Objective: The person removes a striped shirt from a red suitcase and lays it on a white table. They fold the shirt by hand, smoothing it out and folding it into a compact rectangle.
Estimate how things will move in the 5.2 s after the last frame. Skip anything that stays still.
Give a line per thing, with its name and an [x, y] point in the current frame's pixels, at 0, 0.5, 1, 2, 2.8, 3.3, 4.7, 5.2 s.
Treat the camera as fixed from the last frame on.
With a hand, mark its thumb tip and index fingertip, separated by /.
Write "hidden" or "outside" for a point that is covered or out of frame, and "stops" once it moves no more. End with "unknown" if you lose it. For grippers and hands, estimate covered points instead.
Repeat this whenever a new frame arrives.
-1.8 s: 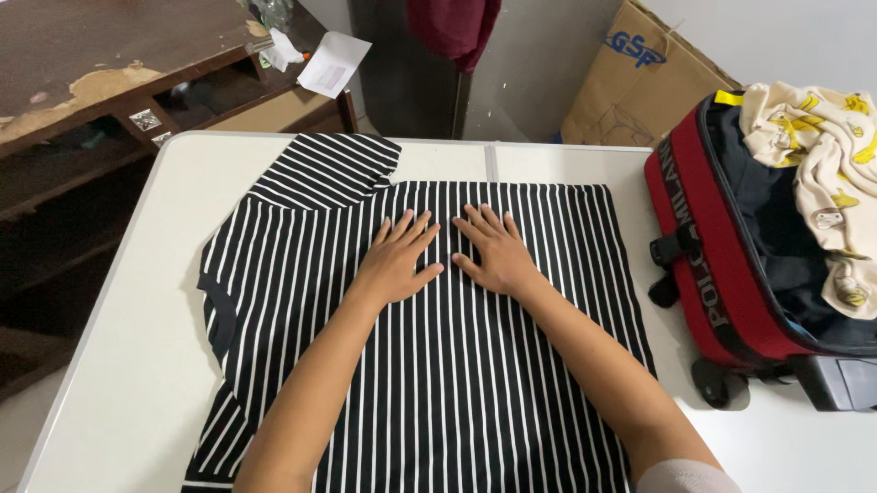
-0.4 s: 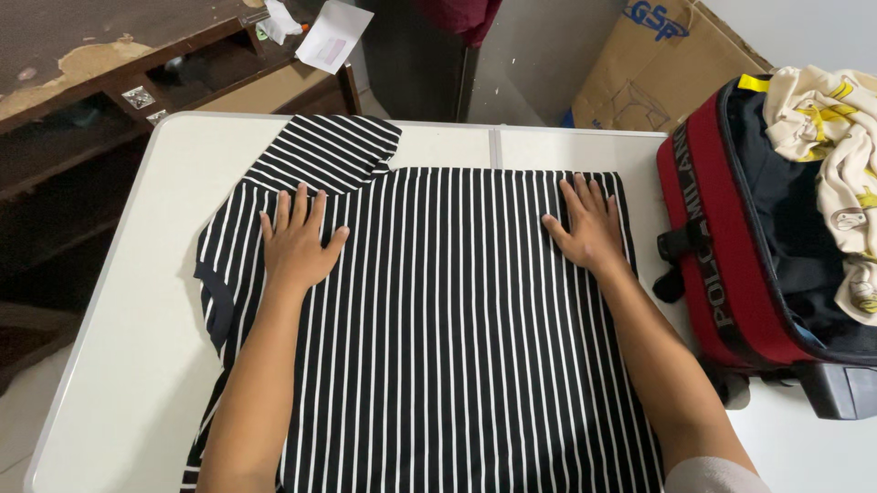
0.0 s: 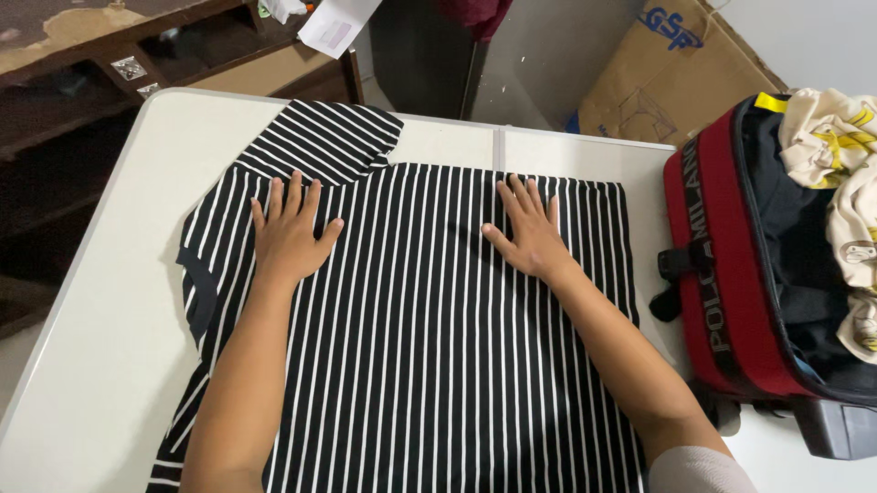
left hand: [339, 219]/[315, 182] [340, 224]/[315, 186] [444, 249]/[433, 202] [444, 272]/[445, 228] [376, 277]/[355, 227] [360, 278]/[338, 230] [340, 267]/[312, 224] [340, 269]/[311, 224]
right hand: [487, 227]/[507, 183] [555, 216]/[581, 182] [465, 235]/[476, 194] [453, 261]/[471, 214] [510, 247]/[534, 211] [524, 222]/[553, 183] [350, 210]/[371, 169] [301, 187]/[297, 150]

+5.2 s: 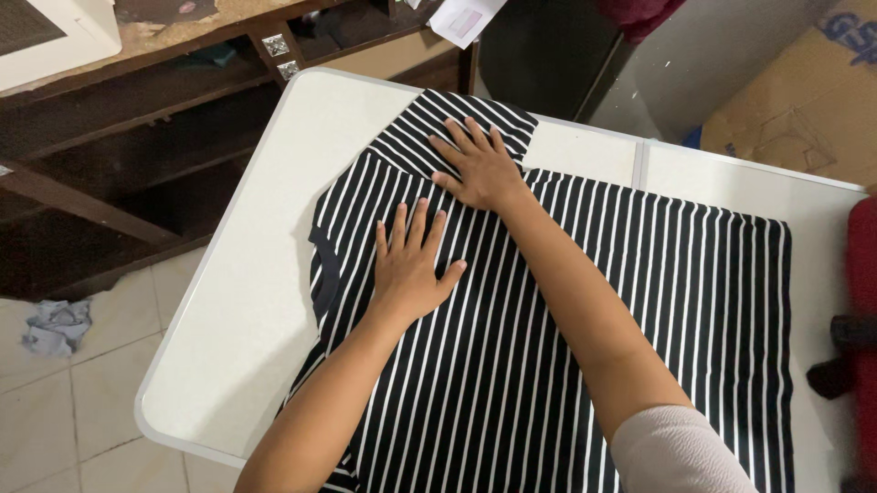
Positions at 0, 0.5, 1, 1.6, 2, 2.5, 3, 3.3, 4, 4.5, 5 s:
black and white striped shirt: [528, 342] [528, 342] [528, 342] [528, 342] [528, 342] [528, 342] [528, 342] [528, 342] [521, 316] [524, 325] [540, 351]
left hand: [462, 265]/[440, 215] [461, 264]/[438, 213] [457, 260]/[435, 208] [439, 251]/[407, 204] [422, 252]/[390, 206] [467, 260]/[439, 213] [498, 214]/[472, 166] [444, 160]/[416, 129] [513, 103]/[540, 91] [503, 84]/[503, 77] [463, 173]/[454, 157]
right hand: [434, 176]/[433, 137] [438, 129]/[442, 90] [386, 175]/[372, 140] [404, 144]/[397, 108] [454, 155]/[449, 117] [530, 210]/[540, 157] [639, 234]/[648, 189] [740, 228]/[756, 187] [762, 227]/[766, 205] [757, 231]/[766, 220] [819, 321]/[810, 291]

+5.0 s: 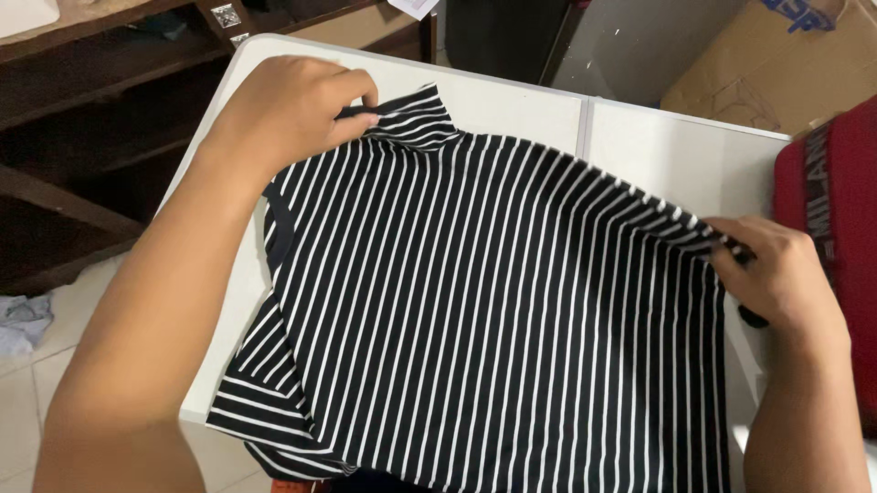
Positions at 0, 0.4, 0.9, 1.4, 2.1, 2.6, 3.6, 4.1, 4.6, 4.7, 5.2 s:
black and white striped shirt: [473, 301] [471, 346] [471, 347] [476, 313] [475, 266] [480, 264] [477, 239] stops
left hand: [373, 124]/[361, 107] [340, 407]/[339, 342] [292, 177]/[277, 168] [297, 119]/[281, 135] [273, 109]/[281, 106] [271, 89]/[260, 103] [283, 75]/[259, 73] [483, 175]/[473, 129] [398, 170]/[377, 119] [385, 169]/[362, 119] [379, 168]/[352, 121]
right hand: [720, 251]/[712, 225] [690, 389]/[685, 357] [590, 334]/[608, 278] [589, 284]/[608, 233] [590, 238]/[608, 192] [593, 237]/[610, 191] [605, 193]/[625, 147] [540, 176]/[565, 130] [604, 187]/[636, 146] [626, 193]/[659, 155] [707, 179]/[717, 160]

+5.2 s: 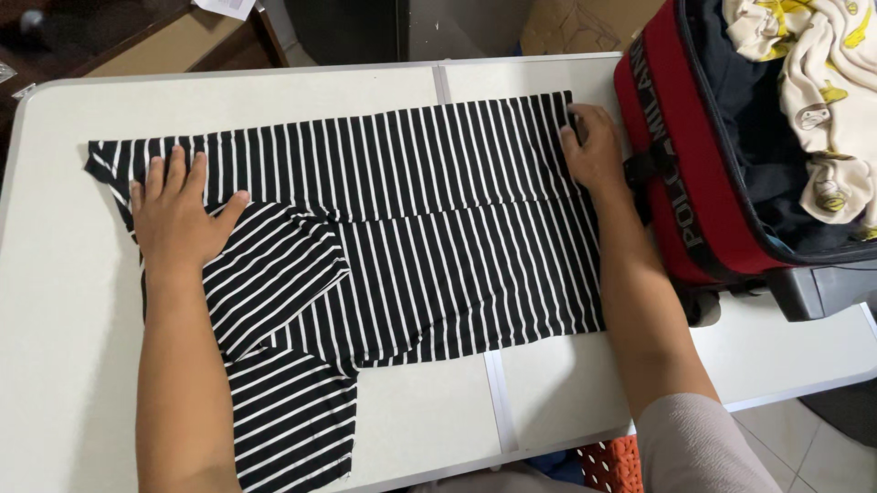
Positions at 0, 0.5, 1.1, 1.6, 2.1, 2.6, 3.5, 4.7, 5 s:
left hand: [244, 198]/[198, 157] [245, 201]/[202, 163] [242, 201]/[202, 164] [241, 200]/[201, 164] [244, 196]/[202, 161] [317, 165]/[289, 128] [272, 159]/[244, 132] [278, 141]/[248, 114] [199, 149]/[164, 124]
right hand: [564, 128]/[568, 108] [566, 138]/[576, 130] [573, 128]/[582, 132] [574, 127]/[586, 119] [552, 143]/[568, 116] [445, 149]/[458, 104] [442, 148]/[455, 104] [494, 130]/[519, 88] [514, 126]/[544, 90]

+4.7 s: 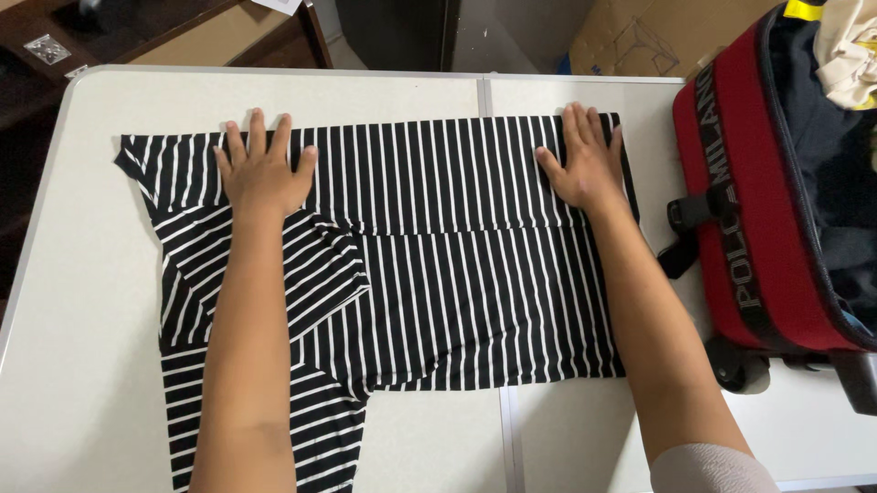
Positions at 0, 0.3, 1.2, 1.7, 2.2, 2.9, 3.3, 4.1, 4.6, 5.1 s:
left hand: [314, 148]/[286, 117] [234, 151]/[201, 122] [419, 174]/[409, 131] [410, 166]/[384, 122] [404, 168]/[376, 125] [256, 156]/[206, 124] [443, 175]/[437, 138] [388, 169]/[357, 125] [388, 172]/[357, 128] [287, 161]/[244, 128]
right hand: [539, 151]/[569, 108] [560, 147]/[595, 111] [432, 180]/[444, 129] [464, 166]/[494, 115] [519, 155]/[549, 110] [546, 156]/[580, 114] [444, 182]/[452, 135] [528, 156]/[571, 110] [442, 185]/[460, 133] [540, 160]/[570, 117]

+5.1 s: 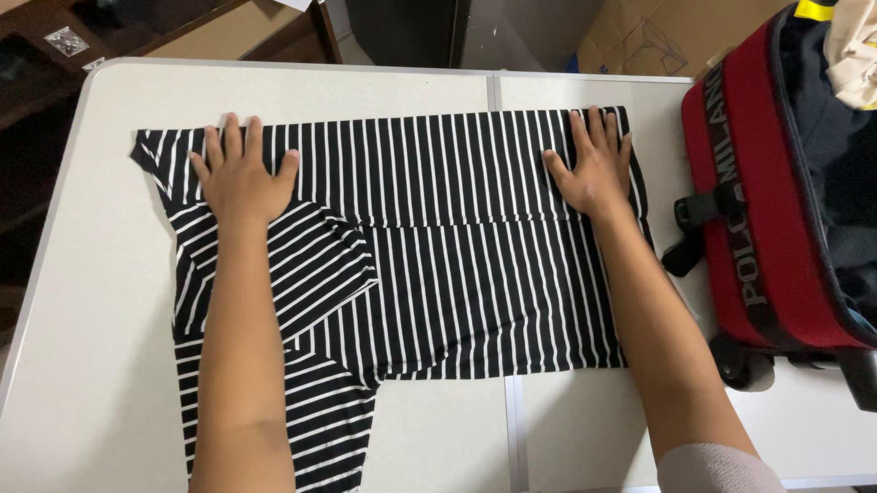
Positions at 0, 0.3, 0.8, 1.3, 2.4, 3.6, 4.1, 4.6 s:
black and white striped shirt: [406, 246] [406, 246] [406, 246] [406, 246] [397, 243] [398, 223] [402, 231] [386, 235]
left hand: [297, 152]/[257, 119] [242, 156]/[185, 130] [412, 174]/[390, 132] [351, 153]/[323, 113] [261, 152]/[215, 128] [228, 178]/[189, 142] [247, 256]/[207, 267] [204, 235]/[199, 249]
right hand: [546, 154]/[576, 112] [553, 151]/[594, 113] [472, 172]/[493, 122] [509, 149]/[529, 104] [512, 158]/[526, 113] [567, 140]/[580, 105] [363, 269]/[350, 239] [344, 259]/[345, 251]

